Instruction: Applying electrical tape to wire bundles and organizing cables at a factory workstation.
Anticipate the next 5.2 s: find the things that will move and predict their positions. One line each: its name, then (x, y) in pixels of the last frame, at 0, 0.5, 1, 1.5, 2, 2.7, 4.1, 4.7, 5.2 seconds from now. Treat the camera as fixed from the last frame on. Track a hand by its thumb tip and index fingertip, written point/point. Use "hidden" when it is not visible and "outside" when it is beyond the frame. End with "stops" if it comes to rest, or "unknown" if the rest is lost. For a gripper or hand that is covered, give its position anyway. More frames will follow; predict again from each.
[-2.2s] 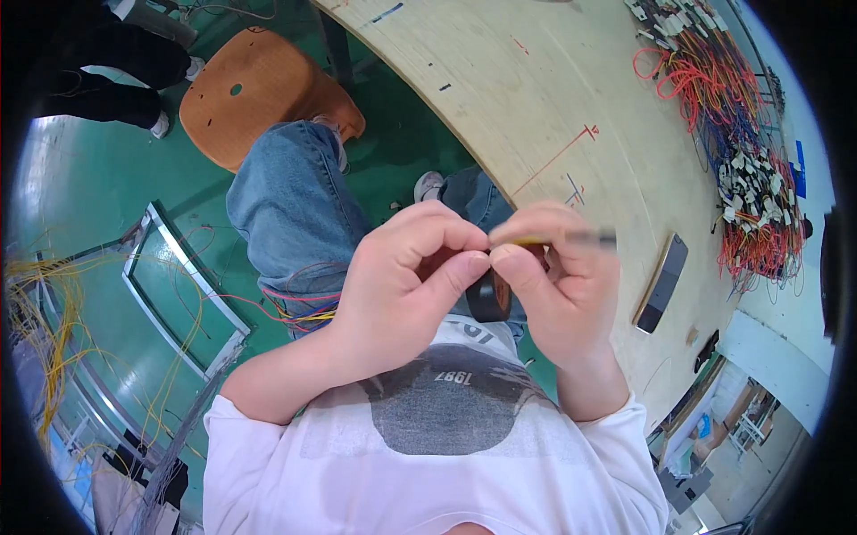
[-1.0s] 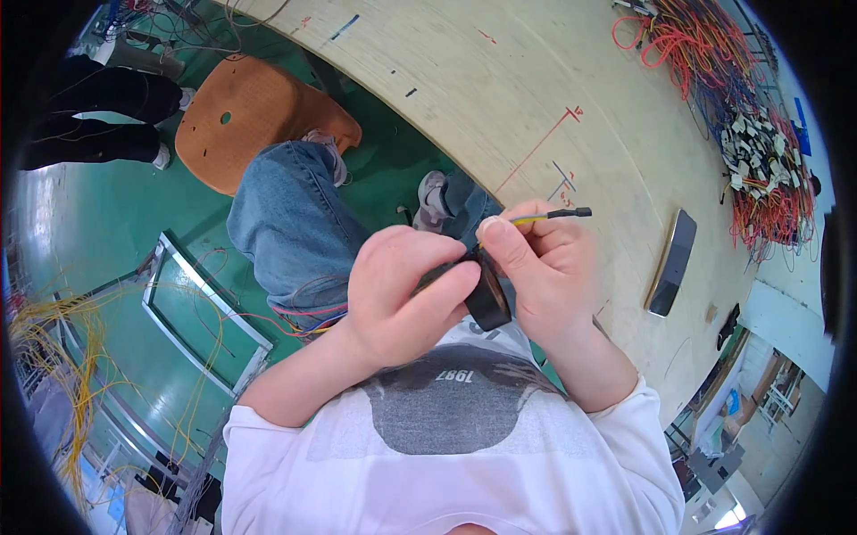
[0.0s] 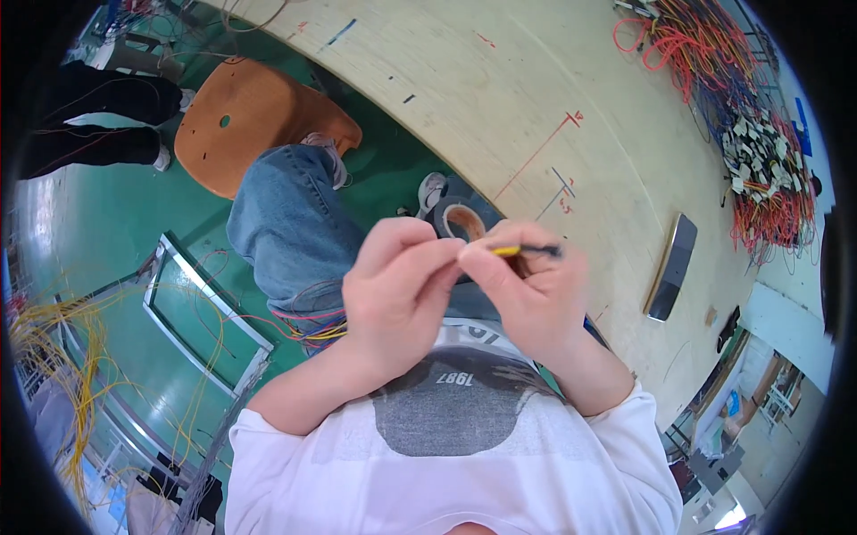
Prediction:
black electrical tape roll: (461, 222) (487, 305) (508, 382) (600, 274) (647, 199) stops
multicolored wire harness with white connectors: (325, 325) (419, 297) (407, 291) (448, 280) (483, 272) (447, 289) (409, 295) (419, 286) (421, 283)
left hand: (455, 264)/(455, 247) (437, 320)/(432, 314) (464, 388)/(443, 391) (418, 327)/(428, 320) (488, 320)/(446, 307) (483, 365)/(491, 354) (520, 237)/(515, 266) (510, 241)/(507, 270) (510, 245)/(507, 274)
right hand: (469, 258)/(471, 251) (464, 337)/(461, 323) (486, 403)/(491, 392) (627, 185)/(635, 176) (570, 256)/(560, 205) (546, 365)/(544, 363) (571, 180)/(567, 176) (578, 184)/(578, 182) (577, 184)/(578, 182)

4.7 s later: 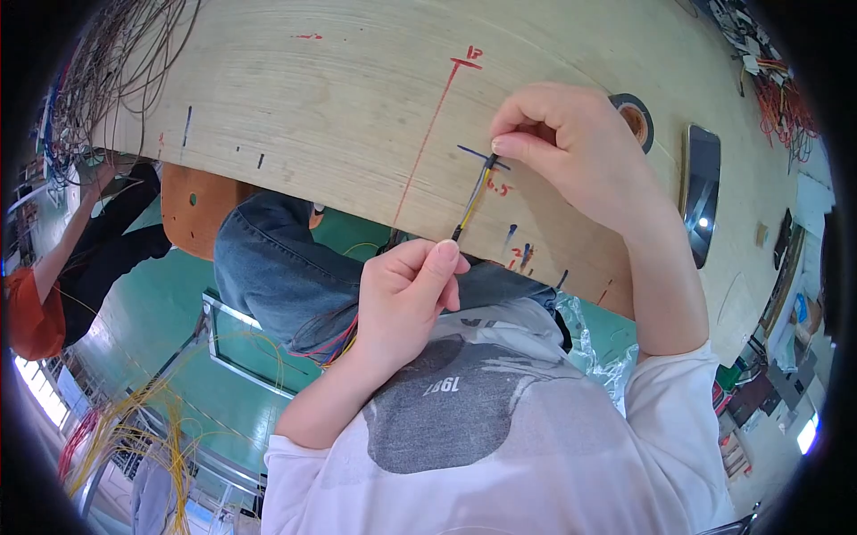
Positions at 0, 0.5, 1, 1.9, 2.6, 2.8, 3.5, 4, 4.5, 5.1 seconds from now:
multicolored wire harness with white connectors: (345, 340) (345, 337) (343, 336) (349, 331) (367, 297) (357, 355) (286, 294) (295, 313) (258, 294) (228, 338)
left hand: (450, 244)/(464, 273) (453, 248)/(467, 275) (453, 249)/(467, 277) (451, 262)/(472, 265) (343, 311)/(376, 309) (145, 356)/(166, 329) (251, 281)/(272, 267) (243, 312)/(256, 298) (226, 345)/(238, 324) (225, 336)/(225, 315)

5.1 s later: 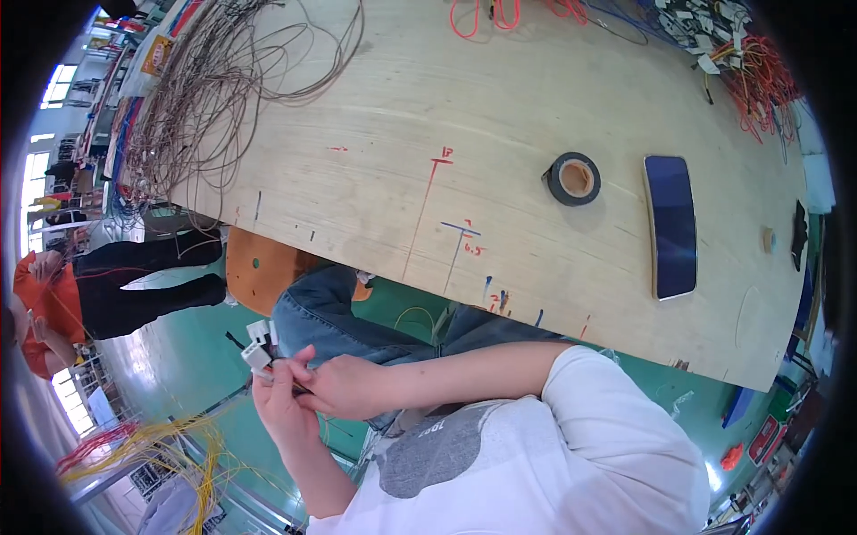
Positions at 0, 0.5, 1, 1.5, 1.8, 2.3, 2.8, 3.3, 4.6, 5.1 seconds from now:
multicolored wire harness with white connectors: (279, 366) (249, 454) (207, 492) (245, 459) (230, 476) (222, 523) (249, 465) (243, 459) (236, 479) (262, 492)
left hand: (277, 363)/(279, 349) (190, 462)/(211, 471) (173, 521)/(184, 526) (232, 457)/(235, 432) (285, 476)/(308, 483) outside (221, 511)/(230, 514) (259, 472)/(266, 462) (228, 468)/(244, 464) (230, 500)/(252, 509)
right hand: (307, 405)/(316, 394) (260, 469)/(272, 461) (229, 486)/(247, 458) (209, 446)/(219, 442) (187, 483)/(197, 483) (234, 433)/(262, 423) (305, 372)/(325, 370) (271, 471)/(290, 454) (250, 468)/(264, 453) (233, 452)/(253, 443)

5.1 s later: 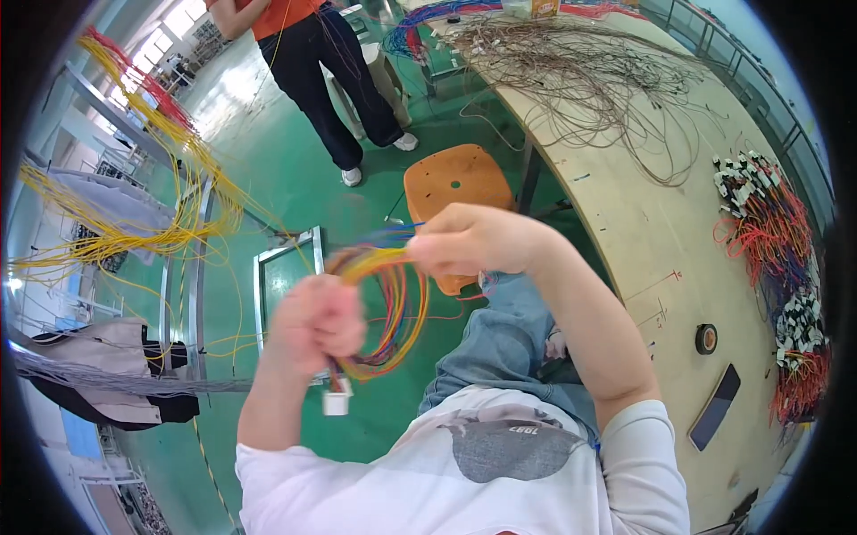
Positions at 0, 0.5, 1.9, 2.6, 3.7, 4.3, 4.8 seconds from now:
multicolored wire harness with white connectors: (378, 308) (212, 294) (207, 289) (393, 247) (350, 247) (485, 312) (479, 211)
left hand: (313, 270)/(320, 306) (175, 270)/(187, 270) (182, 259)/(193, 260) (363, 188)/(370, 218) (375, 231)/(370, 255) (485, 345)/(461, 319) (462, 204)/(462, 199)
right hand: (421, 248)/(450, 269) (515, 227)/(518, 241) (493, 215)/(498, 224) (443, 192)/(451, 200) (467, 224)/(471, 216) (487, 300)/(506, 314) (503, 237)/(507, 234)

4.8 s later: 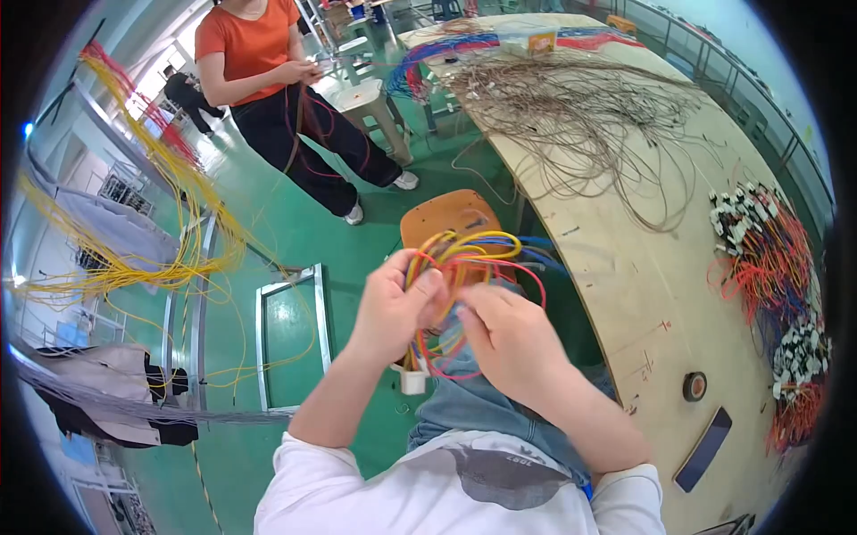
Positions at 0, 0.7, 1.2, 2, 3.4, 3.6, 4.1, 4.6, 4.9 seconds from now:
multicolored wire harness with white connectors: (453, 281) (461, 260) (473, 267) (464, 265) (464, 267) (469, 282) (484, 300) (483, 291) (467, 292)
left hand: (437, 273)/(439, 266) (453, 271)/(434, 245) (475, 276)/(461, 250) (466, 275)/(458, 251) (465, 289)/(463, 262) (475, 309)/(468, 279) (491, 318)/(480, 297) (500, 318)/(477, 301) (491, 311)/(467, 296)
right hand: (474, 307)/(477, 304) (464, 313)/(470, 302) (471, 284)/(481, 280) (470, 278)/(472, 271) (477, 271)/(480, 271) (479, 281)/(490, 280) (514, 285)/(507, 277) (517, 275)/(516, 270) (494, 290)/(501, 287)

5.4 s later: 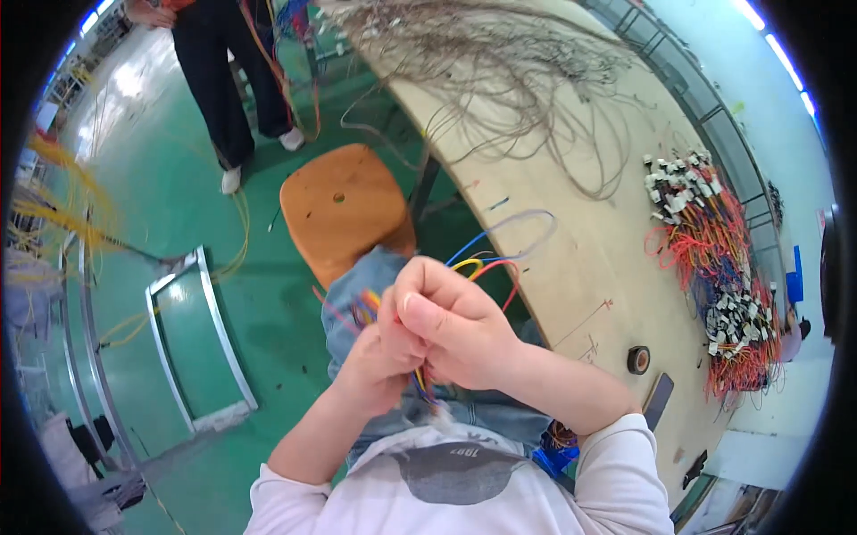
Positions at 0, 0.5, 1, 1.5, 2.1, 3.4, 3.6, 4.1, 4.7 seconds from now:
multicolored wire harness with white connectors: (422, 328) (442, 360) (447, 417) (534, 241) (749, 156) hidden hidden hidden hidden
left hand: (417, 344)/(424, 336) (438, 424)/(453, 417) (424, 472)/(425, 459) (540, 331)/(515, 318) (572, 321)/(605, 279) unknown
right hand: (411, 296)/(415, 310) (511, 357)/(506, 372) (490, 433)/(489, 440) (579, 314)/(554, 288) (780, 165)/(767, 163) unknown

